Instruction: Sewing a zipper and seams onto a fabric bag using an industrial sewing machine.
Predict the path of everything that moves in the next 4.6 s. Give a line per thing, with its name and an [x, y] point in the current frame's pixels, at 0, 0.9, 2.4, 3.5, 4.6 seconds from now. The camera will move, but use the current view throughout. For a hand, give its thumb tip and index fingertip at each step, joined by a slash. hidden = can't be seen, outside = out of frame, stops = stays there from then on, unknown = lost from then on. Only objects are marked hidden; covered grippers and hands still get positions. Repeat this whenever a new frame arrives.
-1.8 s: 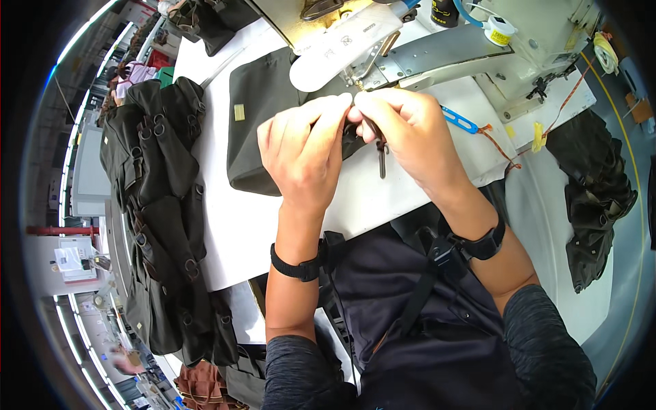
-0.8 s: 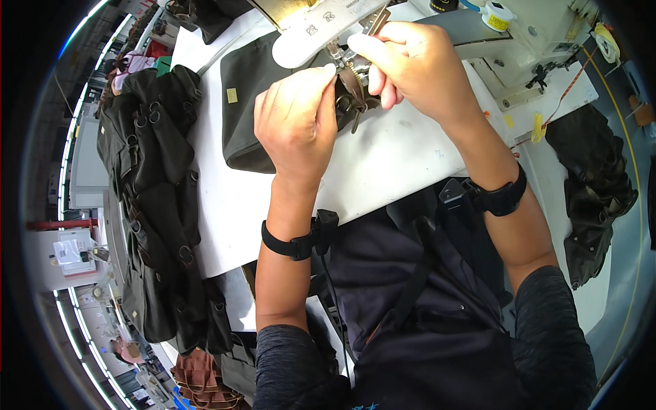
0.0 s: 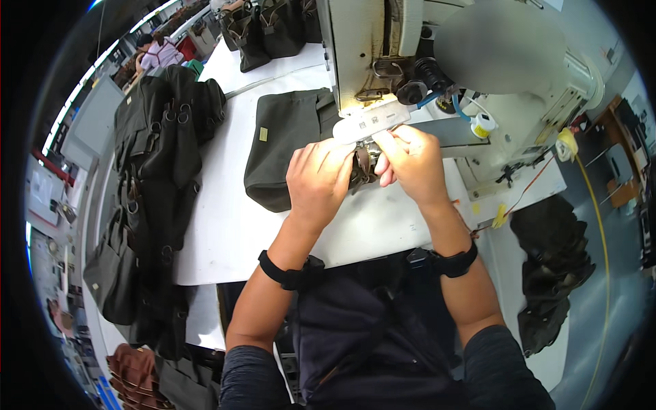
olive green canvas bag: [297, 138] [292, 144] [300, 172] [338, 225] [332, 234]
left hand: [346, 155]/[349, 148] [346, 154]/[350, 146] [345, 140]/[351, 132] [348, 159]/[347, 146] [335, 172]/[328, 132]

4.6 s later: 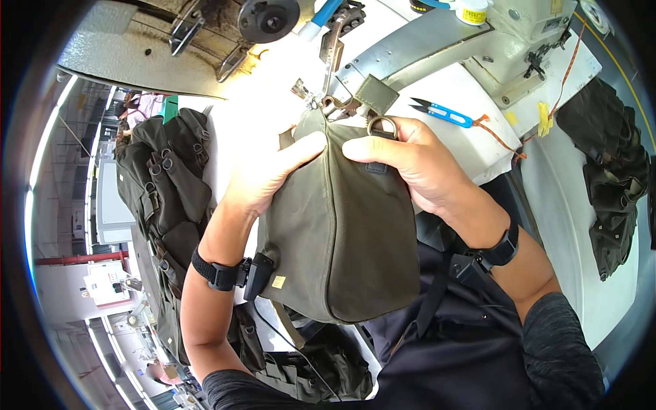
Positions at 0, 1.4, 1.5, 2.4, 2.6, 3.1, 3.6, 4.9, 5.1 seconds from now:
olive green canvas bag: [336, 220] [341, 203] [341, 201] [351, 196] [350, 194] [349, 190] [295, 174] [284, 155] [293, 152]
left hand: [315, 145]/[291, 104] [331, 123]/[328, 86] [331, 124]/[328, 86] [323, 118]/[314, 76] [327, 120]/[303, 74] [315, 119]/[297, 74] [273, 188]/[251, 121] [331, 102]/[319, 113] [320, 101]/[314, 126]
right hand: [354, 146]/[344, 145] [345, 101]/[334, 83] [342, 98]/[330, 83] [346, 88]/[348, 84] [346, 91]/[346, 87] [345, 92]/[347, 80] [353, 169]/[355, 155] [356, 148]/[375, 172] [356, 147]/[374, 172]

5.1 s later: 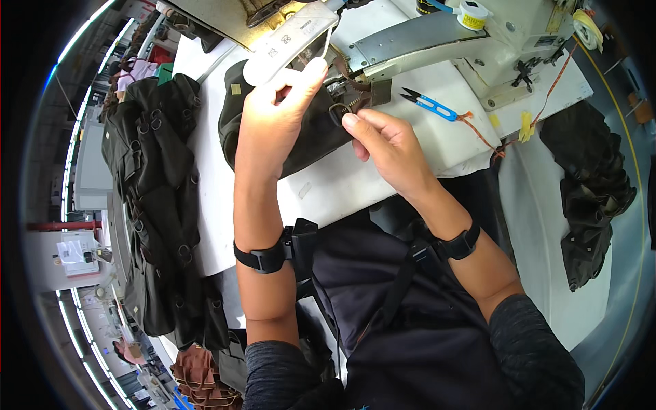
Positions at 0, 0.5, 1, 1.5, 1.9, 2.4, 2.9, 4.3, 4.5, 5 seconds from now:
olive green canvas bag: [287, 118] [281, 118] [279, 131] [277, 125] [279, 116] [273, 122] [269, 119] [256, 125] [264, 126] [265, 129]
left hand: [321, 73]/[311, 97] [326, 79]/[303, 92] [336, 150]/[320, 99] [339, 156]/[318, 98] [335, 147]/[309, 92] [343, 110]/[327, 82] [329, 108]/[312, 86] [323, 114]/[313, 109] [323, 116]/[311, 109] [320, 118]/[306, 111]
right hand: [347, 120]/[360, 147] [344, 121]/[354, 145] [343, 114]/[350, 136] [344, 105]/[355, 128] [344, 95]/[349, 115] [360, 101]/[351, 107] [340, 108]/[331, 93] [344, 131]/[349, 112] [340, 124]/[342, 120] [338, 120]/[326, 103]

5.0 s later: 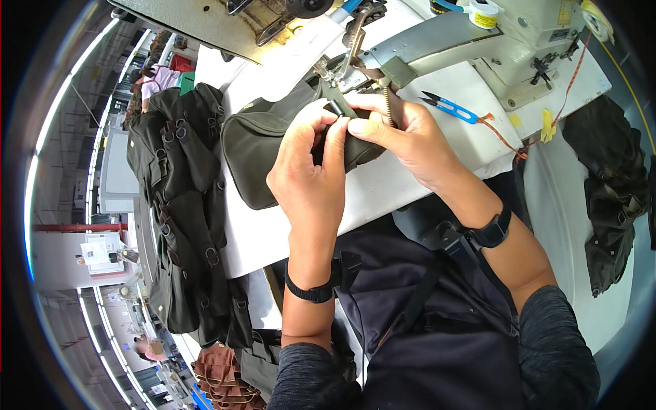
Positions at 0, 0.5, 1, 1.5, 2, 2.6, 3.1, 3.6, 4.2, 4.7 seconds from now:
olive green canvas bag: [287, 138] [295, 136] [303, 134] [296, 121] [292, 122] [282, 111] [280, 106] stops
left hand: [340, 126]/[326, 119] [345, 125]/[329, 113] [336, 112]/[326, 105] [330, 101]/[321, 91] [348, 153]/[337, 117] [343, 144]/[337, 101] [331, 139]/[336, 98] [331, 134]/[337, 101] [329, 139]/[337, 100] [334, 144]/[338, 101]
right hand: [358, 127]/[346, 110] [362, 120]/[349, 102] [359, 114]/[353, 108] [352, 105]/[350, 104] [363, 125]/[355, 122] [356, 96]/[348, 102] [367, 82]/[383, 96] [374, 48]/[389, 71] [367, 81]/[351, 73] [375, 99]/[357, 83]

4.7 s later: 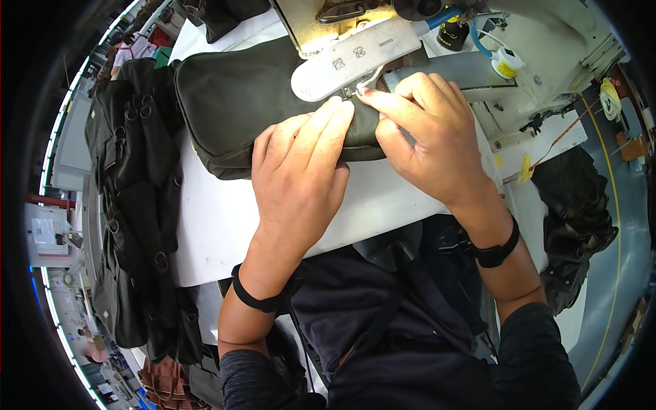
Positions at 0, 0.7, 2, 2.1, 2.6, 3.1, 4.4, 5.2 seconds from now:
olive green canvas bag: [277, 102] [272, 103] [338, 92] [336, 89] [321, 67] [317, 65] [303, 59] [300, 46]
left hand: [327, 159]/[347, 113] [325, 155]/[349, 112] [311, 132]/[323, 100] [311, 133]/[328, 103] [321, 135]/[340, 113] [321, 134]/[339, 111] [319, 128]/[336, 97] [317, 84]/[321, 58]
right hand: [386, 120]/[371, 99] [386, 115]/[370, 99] [368, 126]/[354, 136] [363, 122]/[352, 140] [356, 120]/[360, 141] [360, 114]/[360, 141] unknown

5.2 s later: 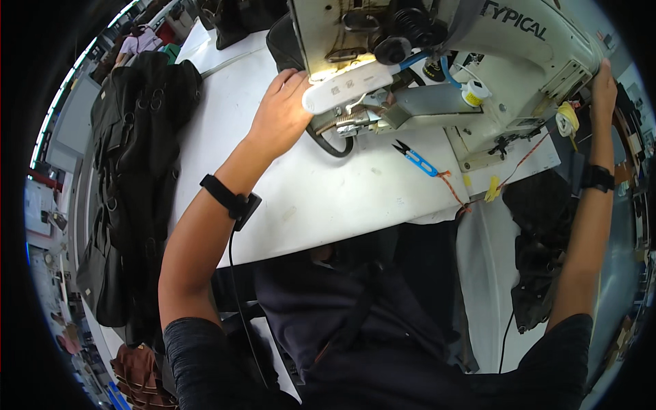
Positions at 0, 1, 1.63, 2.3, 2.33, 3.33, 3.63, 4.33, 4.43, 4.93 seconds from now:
olive green canvas bag: [302, 67] [243, 167] [250, 171] [250, 170] [249, 169] [202, 173] [205, 170] [201, 170] [203, 171] [204, 182]
blue thread snips: [416, 159] [416, 159] [370, 180] hidden hidden [418, 153] stops
left hand: [313, 102]/[320, 80] [277, 217]/[298, 195] [289, 227]/[309, 201] [284, 227]/[304, 201] [283, 227]/[303, 201] [162, 261]/[136, 229] [130, 194]/[117, 175] [125, 185]/[139, 187] [126, 187]/[139, 187] [123, 208]/[139, 197]
right hand: [602, 59]/[598, 63] [457, 170]/[453, 156] [348, 179]/[351, 182] [338, 170]/[339, 176] [338, 171]/[339, 177] [404, 151]/[411, 148] [405, 151]/[412, 148] stops

